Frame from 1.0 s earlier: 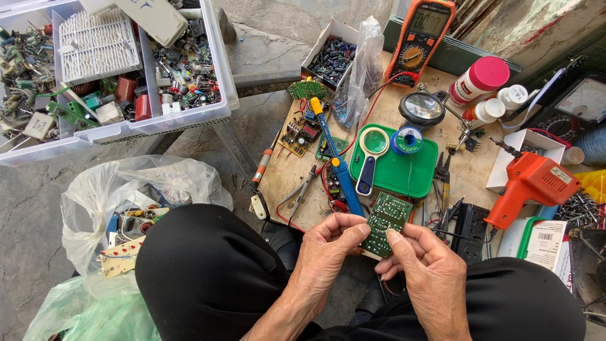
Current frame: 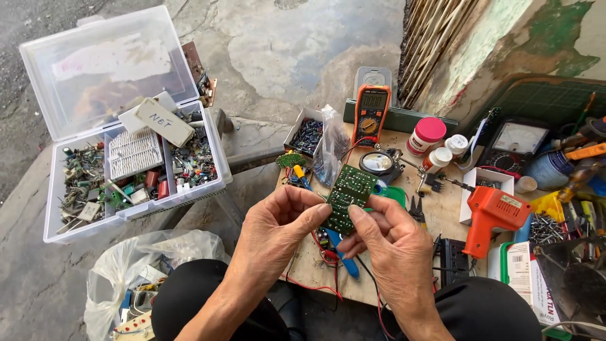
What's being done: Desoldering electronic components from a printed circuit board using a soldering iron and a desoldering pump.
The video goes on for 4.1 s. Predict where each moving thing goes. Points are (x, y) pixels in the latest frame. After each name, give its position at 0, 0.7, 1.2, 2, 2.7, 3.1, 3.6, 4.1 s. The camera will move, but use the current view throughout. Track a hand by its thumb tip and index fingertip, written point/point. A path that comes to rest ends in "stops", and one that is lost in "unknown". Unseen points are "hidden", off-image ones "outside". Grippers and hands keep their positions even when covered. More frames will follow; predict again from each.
green circuit board with brown component side: (348, 200) (348, 207) (340, 215) (338, 215) (357, 246) (410, 271) (387, 234) (387, 212)
left hand: (327, 209)/(323, 208) (328, 214)/(331, 208) (332, 237)/(332, 230) (329, 233)/(332, 235) (351, 267)/(353, 260) (398, 275)/(396, 273) (378, 237)/(377, 237) (333, 216)/(331, 207)
right hand: (353, 211)/(356, 199) (353, 217)/(355, 207) (362, 219)/(357, 203) (362, 229)/(359, 203) (370, 250)/(368, 245) (410, 255)/(410, 248) (387, 262)/(397, 213) (381, 235)/(398, 192)

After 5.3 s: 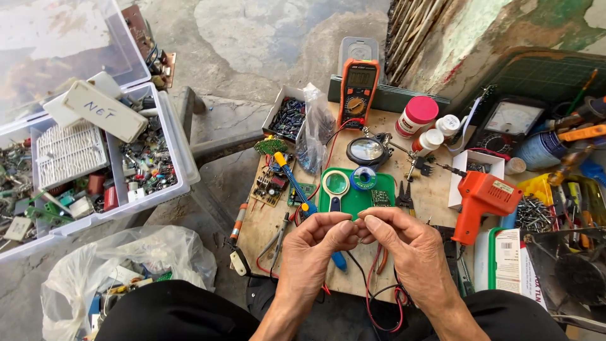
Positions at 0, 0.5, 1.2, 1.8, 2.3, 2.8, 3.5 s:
right hand: (370, 222)/(359, 217) (359, 233)/(355, 229) (358, 231)/(352, 227) (358, 230)/(353, 226) (357, 229)/(351, 224) (360, 227)/(353, 222) (358, 230)/(353, 227)

